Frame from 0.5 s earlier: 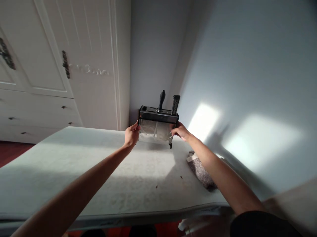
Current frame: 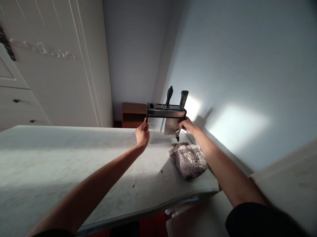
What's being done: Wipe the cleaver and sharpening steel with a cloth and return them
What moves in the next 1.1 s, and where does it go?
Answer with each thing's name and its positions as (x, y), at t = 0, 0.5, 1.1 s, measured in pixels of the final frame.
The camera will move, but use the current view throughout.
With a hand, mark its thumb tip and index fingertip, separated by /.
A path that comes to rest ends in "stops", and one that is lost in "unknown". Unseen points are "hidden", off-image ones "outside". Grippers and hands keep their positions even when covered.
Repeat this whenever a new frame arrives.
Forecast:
black knife rack with cleaver and sharpening steel: (166, 118) (173, 119) (179, 121)
left hand: (147, 125)/(146, 118) (156, 126)/(155, 120) (163, 128)/(163, 122)
right hand: (179, 126)/(180, 121) (183, 128)/(186, 124) (186, 125)/(191, 127)

